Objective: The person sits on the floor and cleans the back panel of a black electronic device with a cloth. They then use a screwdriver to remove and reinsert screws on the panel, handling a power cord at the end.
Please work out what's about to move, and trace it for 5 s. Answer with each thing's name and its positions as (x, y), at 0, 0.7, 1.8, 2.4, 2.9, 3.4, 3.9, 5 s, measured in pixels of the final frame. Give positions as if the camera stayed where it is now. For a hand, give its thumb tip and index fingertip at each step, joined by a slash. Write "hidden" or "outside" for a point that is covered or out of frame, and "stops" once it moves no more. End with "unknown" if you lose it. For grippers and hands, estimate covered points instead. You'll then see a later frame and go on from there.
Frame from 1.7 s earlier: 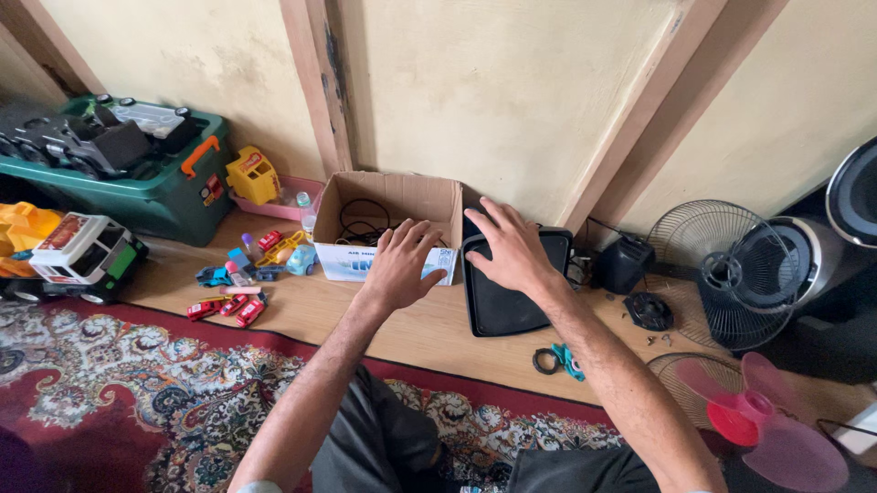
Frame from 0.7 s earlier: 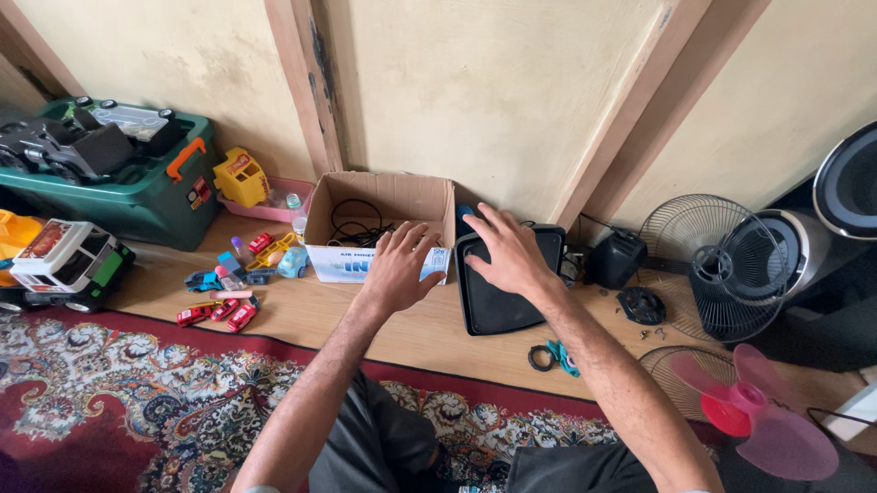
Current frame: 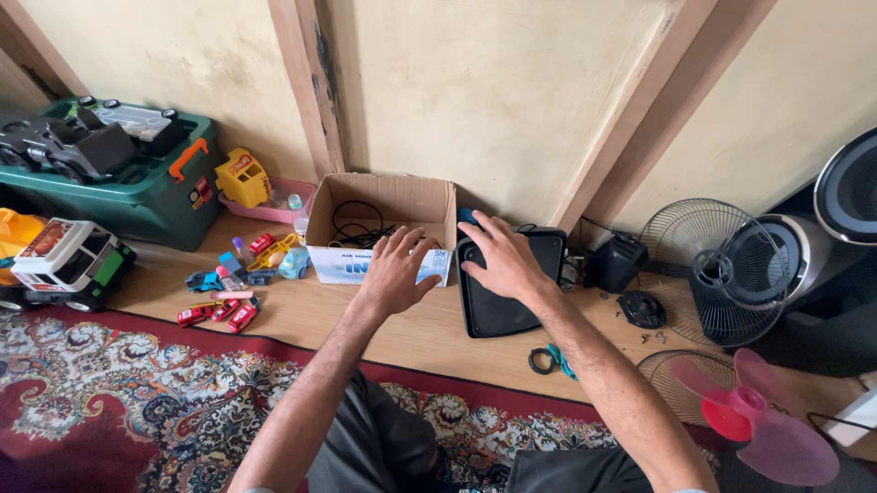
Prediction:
screwdriver with checkered handle: hidden hidden (587, 363) (587, 363) (580, 355) (571, 352) (570, 350) (625, 354)
left hand: (436, 279)/(430, 238) (444, 292)/(441, 249) (494, 330)/(496, 297) (515, 357)/(517, 332) (527, 374)/(531, 347) (527, 379)/(540, 351) (521, 365)/(531, 346) (561, 382)/(571, 360)
right hand: (465, 268)/(464, 223) (473, 275)/(471, 233) (535, 304)/(537, 269) (571, 326)/(572, 305) (570, 344)/(578, 329) (567, 361)/(574, 345) (570, 356)/(575, 343) (614, 343)/(619, 346)

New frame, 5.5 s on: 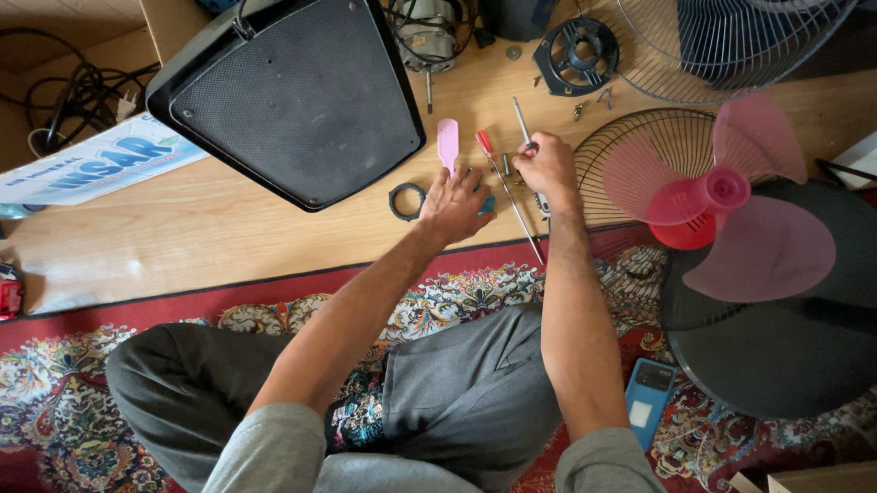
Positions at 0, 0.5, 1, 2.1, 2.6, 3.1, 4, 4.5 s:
teal cloth: (486, 204) (485, 201) (484, 207) (419, 239) (434, 248) stops
screwdriver with checkered handle: (532, 159) (527, 156) (520, 155) (464, 183) stops
left hand: (491, 220)/(485, 191) (485, 215)/(490, 178) (470, 207)/(487, 192) (428, 228)/(422, 205) (410, 227)/(406, 185) (433, 222)/(433, 184) (468, 233)/(471, 199) (470, 230)/(471, 197)
right hand: (514, 157)/(521, 150) (512, 158)/(518, 152) (508, 157)/(513, 152) (460, 177)/(470, 165) (457, 177)/(469, 164) (458, 174)/(468, 159) (509, 159)/(508, 150) (503, 169)/(505, 161)

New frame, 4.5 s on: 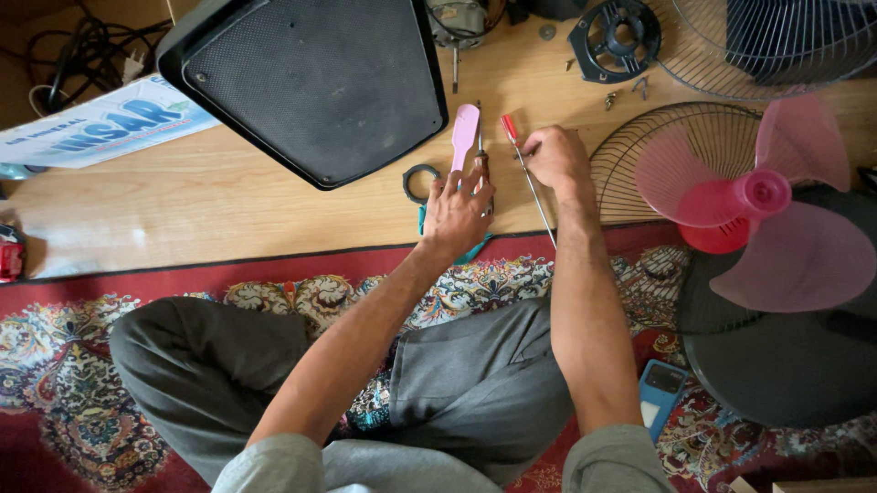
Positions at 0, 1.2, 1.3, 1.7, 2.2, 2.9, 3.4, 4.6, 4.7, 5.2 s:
teal cloth: (470, 249) (470, 249) (470, 249) (470, 249) (470, 249) (470, 249) (355, 246) outside outside outside
small screw: hidden hidden hidden (473, 146) (425, 173) (396, 184) hidden (367, 206) stops
left hand: (487, 222)/(490, 188) (490, 233)/(492, 191) (493, 240)/(487, 194) (466, 177)/(462, 166) (415, 163)/(422, 166) (395, 179)/(396, 178) (384, 204)/(381, 198) (234, 99)/(123, 33) (233, 95)/(123, 30) (207, 89)/(123, 28)
right hand: (523, 159)/(525, 151) (517, 145)/(518, 147) (516, 146)/(517, 146) (477, 149)/(474, 146) (426, 174)/(437, 150) (445, 168)/(439, 153) (429, 229)/(438, 198) (248, 19)/outside (233, 18)/outside (165, 72)/(136, 49)

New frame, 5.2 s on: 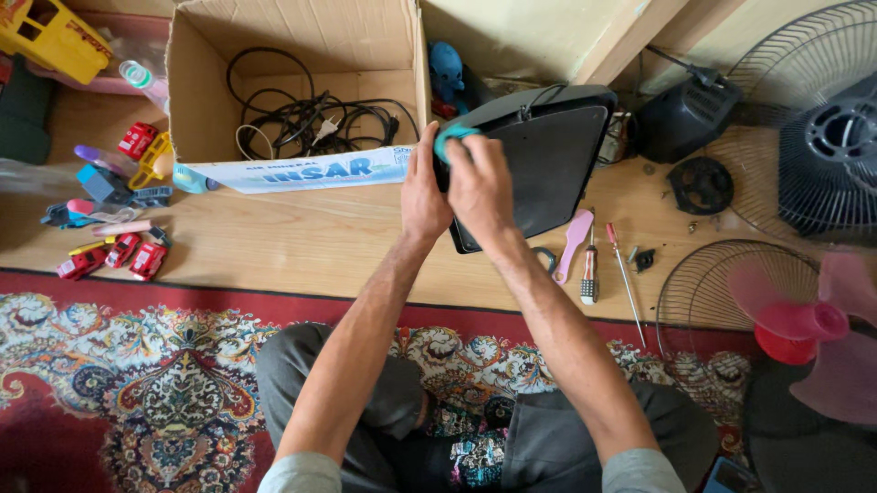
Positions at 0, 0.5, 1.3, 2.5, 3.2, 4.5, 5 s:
teal cloth: (454, 140) (478, 126) (552, 114) (532, 212) (579, 138) (544, 215) (483, 243)
left hand: (453, 172)/(428, 122) (463, 181)/(423, 122) (498, 166)/(518, 103) (491, 154)/(517, 101) (495, 183)/(514, 113) (495, 182)/(512, 114) (485, 164)/(509, 115)
right hand: (454, 159)/(447, 141) (481, 146)/(477, 126) (549, 137)/(556, 112) (526, 227)/(534, 221) (562, 155)/(585, 138) (530, 226)/(541, 214) (467, 254)/(479, 241)

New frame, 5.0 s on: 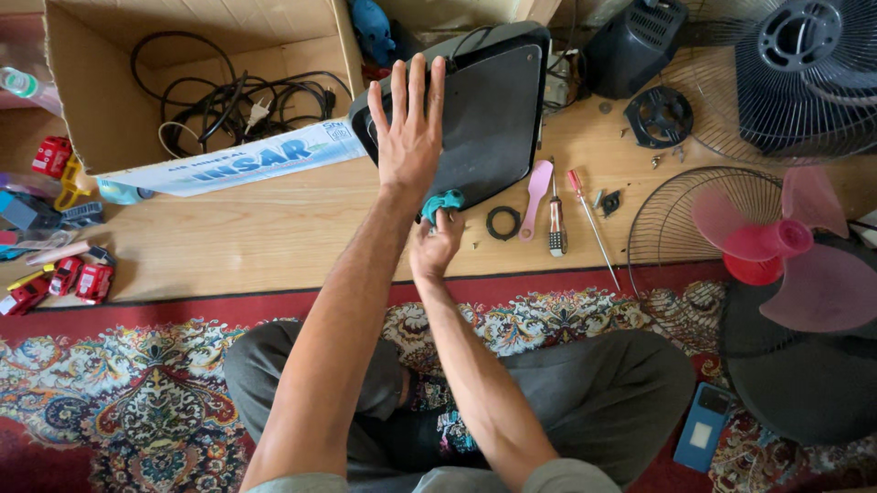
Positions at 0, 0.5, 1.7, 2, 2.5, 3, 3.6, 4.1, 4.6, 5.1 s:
teal cloth: (441, 207) (489, 176) (432, 85) (432, 124) (442, 191) (432, 202) (417, 232) (404, 241) stops
small screw: (476, 245) (476, 245) (476, 245) (476, 245) (476, 245) (476, 245) (476, 245) (476, 245) (476, 245) (455, 227)
left hand: (421, 120)/(434, 61) (437, 144)/(441, 63) (377, 118)/(364, 74) (372, 123)/(368, 74) (370, 125)/(359, 75) (367, 132)/(349, 79) (380, 226)/(371, 204) (464, 266)/(455, 254) (489, 254)/(478, 245) (479, 238)/(475, 241)
right hand: (425, 221)/(436, 205) (479, 185)/(483, 174) (412, 110)/(410, 84) (402, 149)/(391, 135) (422, 208)/(419, 203) (425, 223)/(420, 215) (407, 257)/(395, 245) (527, 221)/(528, 210) (551, 209)/(568, 193) (558, 204)/(571, 194)

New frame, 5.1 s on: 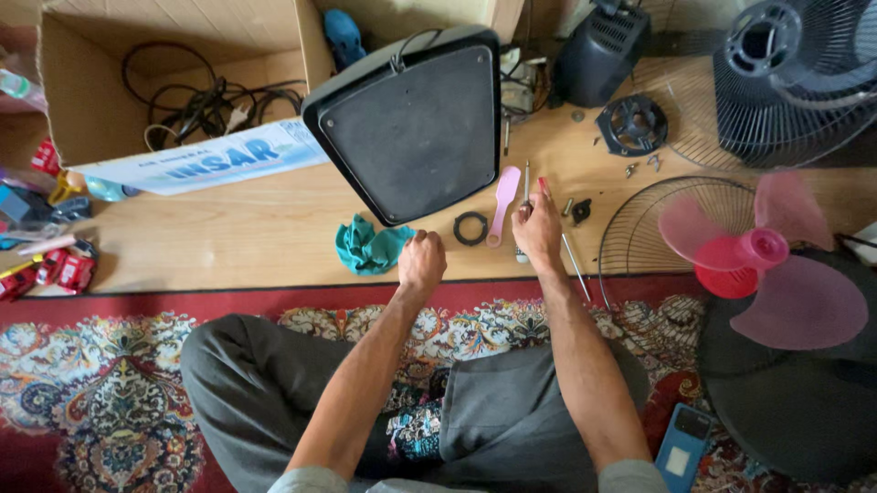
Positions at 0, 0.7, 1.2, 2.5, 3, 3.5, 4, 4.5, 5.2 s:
screwdriver with checkered handle: (525, 212) (517, 251) (482, 374) outside (429, 411) (507, 294) (500, 227) (489, 205) (484, 203)
small screw: (422, 234) (484, 226) (456, 301) (381, 375) (433, 323) (487, 266) (481, 215) (473, 200) (472, 201)
left hand: (439, 242)/(435, 245) (484, 239)/(484, 227) (450, 305)/(449, 296) (363, 364)/(377, 358) (424, 312)/(436, 320) (479, 264)/(485, 266) (449, 250)/(461, 218) (460, 256)/(463, 222) (461, 254)/(463, 228)
right hand: (519, 210)/(530, 200) (498, 236)/(490, 232) (459, 312)/(457, 304) (381, 405)/(388, 379) (430, 346)/(434, 326) (488, 278)/(491, 266) (481, 215)/(483, 215) (476, 199)/(480, 195) (474, 198)/(479, 196)

